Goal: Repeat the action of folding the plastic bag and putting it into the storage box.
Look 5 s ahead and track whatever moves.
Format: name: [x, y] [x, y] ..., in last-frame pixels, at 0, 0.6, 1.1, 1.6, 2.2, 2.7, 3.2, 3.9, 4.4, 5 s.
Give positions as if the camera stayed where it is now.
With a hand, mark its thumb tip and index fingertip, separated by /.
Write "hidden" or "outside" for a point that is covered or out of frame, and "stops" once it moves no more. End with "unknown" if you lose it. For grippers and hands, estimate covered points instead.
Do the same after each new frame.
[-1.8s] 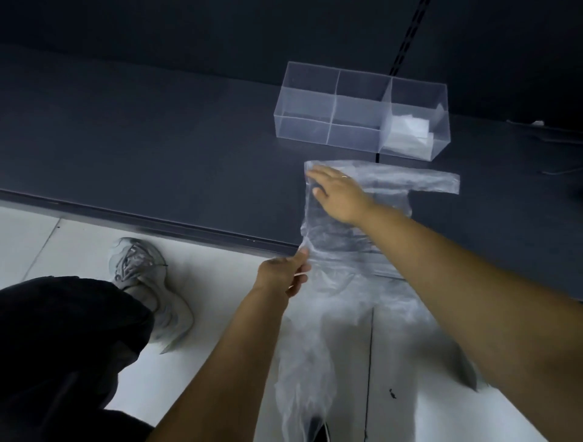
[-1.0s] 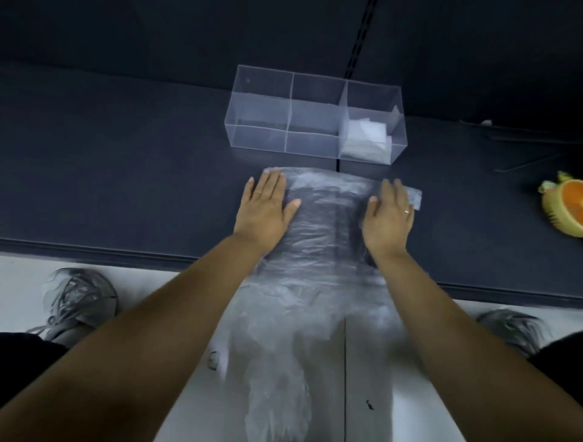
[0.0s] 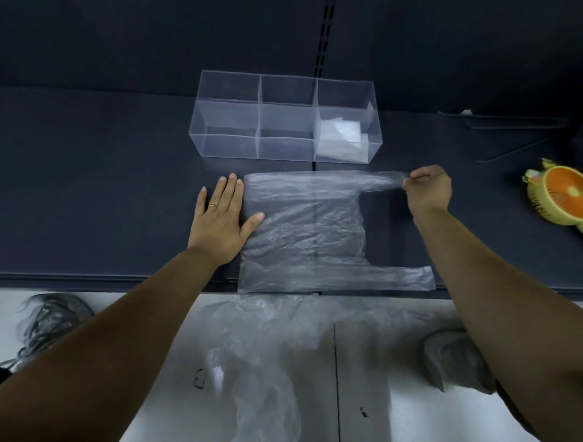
translucent white plastic bag: [312, 231] [312, 228] [313, 231] [293, 242] [294, 217] [293, 212] [289, 214] [292, 215] [296, 210] [303, 234]
left hand: [258, 213]/[237, 178] [280, 248]/[256, 212] [286, 263]/[265, 222] [237, 290]/[239, 290] [238, 191]/[233, 205] [232, 190]/[226, 206] [245, 219]/[238, 188] [249, 225]/[237, 192] [310, 249]/[291, 203] [281, 255]/[292, 237]
right hand: [407, 181]/[412, 177] [305, 262]/[314, 231] [406, 262]/[427, 237] [367, 289]/[366, 288] [394, 201]/[396, 214] [390, 182]/[392, 198] [338, 181]/[337, 171] [357, 194]/[373, 170] [337, 230]/[336, 234] [313, 261]/[306, 251]

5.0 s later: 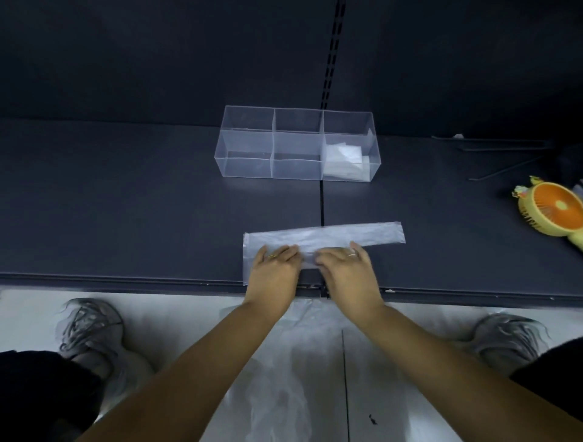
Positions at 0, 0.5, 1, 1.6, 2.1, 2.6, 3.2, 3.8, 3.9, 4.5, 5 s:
translucent white plastic bag: [312, 242] [302, 240] [303, 240] [303, 242] [316, 242] [323, 263] [317, 253] [303, 259] [309, 266] [301, 259] [301, 260]
left hand: [293, 261]/[302, 246] [249, 242]/[245, 247] [236, 239]/[225, 230] [285, 273]/[272, 240] [285, 273]/[273, 239] [389, 303]/[364, 243] [326, 244]/[341, 241] [340, 286]/[331, 246] [348, 313]/[339, 264] [299, 255]/[309, 262] [302, 263]/[294, 236]
right hand: [321, 267]/[314, 257] [353, 233]/[348, 243] [346, 241]/[348, 244] [300, 255]/[312, 224] [387, 229]/[390, 228] [404, 272]/[404, 262] [351, 244]/[340, 269] [344, 275]/[344, 273] [342, 270]/[342, 272] [314, 266]/[313, 259] [310, 262]/[311, 256]

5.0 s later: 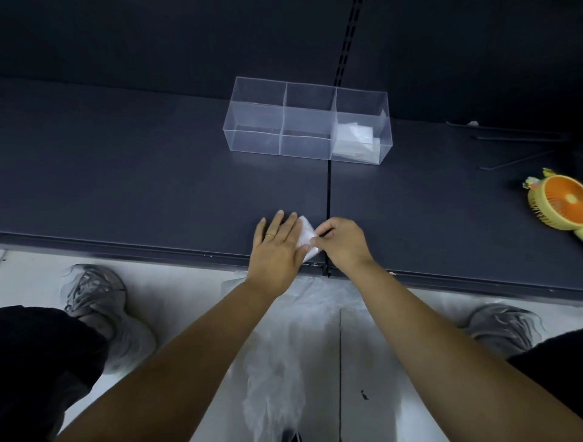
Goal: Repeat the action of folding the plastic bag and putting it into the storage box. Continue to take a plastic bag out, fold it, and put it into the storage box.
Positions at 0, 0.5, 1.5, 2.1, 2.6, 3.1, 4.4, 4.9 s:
translucent white plastic bag: [306, 237] [303, 238] [323, 190] [358, 137] [354, 134] stops
translucent white plastic bag: hidden hidden hidden hidden hidden hidden [460, 110] [348, 193]
left hand: [306, 241]/[299, 214] [310, 253]/[286, 211] [330, 187]/[328, 176] [318, 164]/[312, 131] [295, 226]/[280, 195] [291, 230]/[280, 198] [374, 36]/[380, 65] [370, 149]/[365, 154]
right hand: [314, 240]/[315, 235] [325, 234]/[329, 234] [333, 187]/[337, 186] [377, 134]/[385, 133] [338, 129]/[345, 151] [327, 221]/[328, 234] [458, 48]/[485, 93] [373, 86]/[371, 138]

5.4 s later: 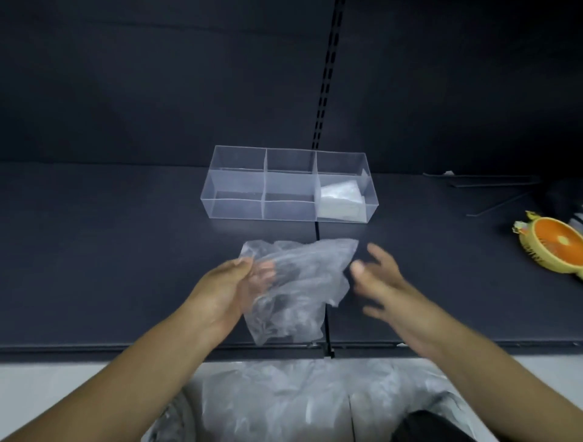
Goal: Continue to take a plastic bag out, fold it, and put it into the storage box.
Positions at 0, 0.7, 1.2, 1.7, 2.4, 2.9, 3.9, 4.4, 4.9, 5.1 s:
translucent white plastic bag: [293, 286] [288, 290] [275, 290] [346, 283] [322, 345] [285, 329] [283, 287] [284, 285] [292, 279] [293, 288]
left hand: [254, 259]/[268, 263] [244, 297]/[243, 297] [317, 242]/[310, 225] [285, 245]/[279, 224] [297, 294]/[300, 281] [249, 243]/[252, 251] [204, 237]/[209, 249] [222, 326]/[225, 330] [219, 328]/[221, 335] [234, 338]/[232, 347]
right hand: [352, 267]/[358, 242] [373, 252]/[376, 258] [320, 265]/[319, 265] [375, 230]/[377, 237] [329, 240]/[336, 247] [352, 244]/[336, 241] [374, 263]/[364, 266] [359, 338]/[361, 343] [400, 318]/[405, 310] [411, 296]/[406, 300]

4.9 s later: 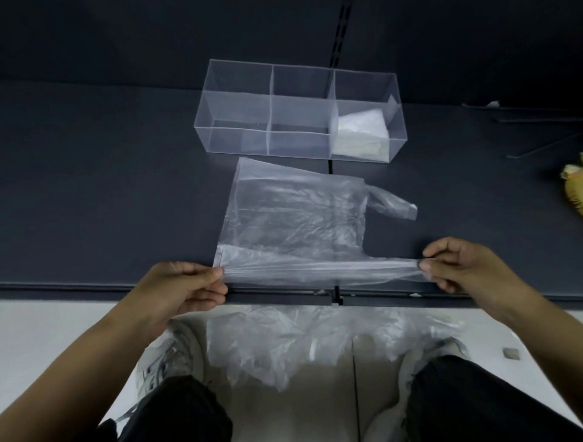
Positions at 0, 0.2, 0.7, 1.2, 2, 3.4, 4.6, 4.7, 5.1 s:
translucent white plastic bag: [301, 223] [302, 233] [308, 233] [314, 235] [306, 238] [294, 229] [300, 224] stops
left hand: [221, 272]/[224, 279] [237, 283]/[235, 292] [219, 265]/[222, 279] [284, 246]/[261, 203] [273, 216]/[257, 181] [229, 214]/[226, 220] [272, 253]/[244, 205] [271, 254]/[242, 203] [306, 280]/[298, 222]
right hand: [418, 269]/[424, 260] [432, 246]/[426, 250] [439, 261]/[447, 259] [431, 190]/[442, 185] [280, 234]/[290, 198] [399, 197]/[400, 203] [349, 215]/[358, 182] [381, 207]/[394, 177] [351, 255]/[352, 246]

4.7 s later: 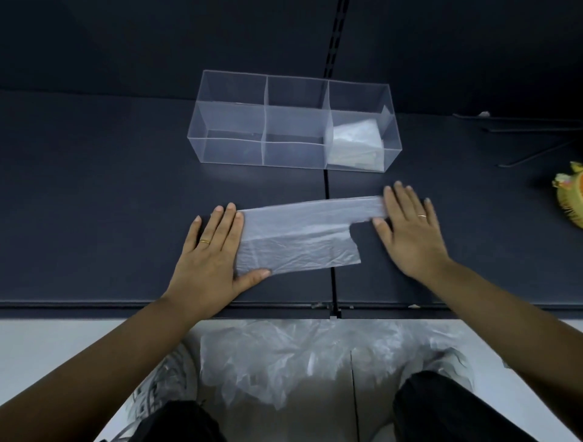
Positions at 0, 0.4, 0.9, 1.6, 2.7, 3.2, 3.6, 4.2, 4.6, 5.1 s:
translucent white plastic bag: [296, 237] [294, 234] [297, 235] [289, 229] [301, 226] [307, 231] [322, 263] [300, 248] [302, 254] [298, 250]
left hand: [267, 267]/[237, 214] [303, 293]/[295, 234] [266, 267]/[275, 245] [224, 226]/[224, 235] [290, 278]/[272, 237] [282, 263]/[271, 229] [381, 312]/[385, 259] [291, 231]/[299, 232] [259, 217]/[263, 217] [337, 320]/[324, 257]
right hand: [377, 217]/[390, 186] [348, 266]/[350, 257] [342, 257]/[348, 240] [338, 218]/[343, 225] [381, 224]/[386, 196] [400, 242]/[406, 244] [421, 301]/[408, 295] [326, 268]/[328, 261] [334, 277]/[336, 268] [333, 275]/[334, 273]

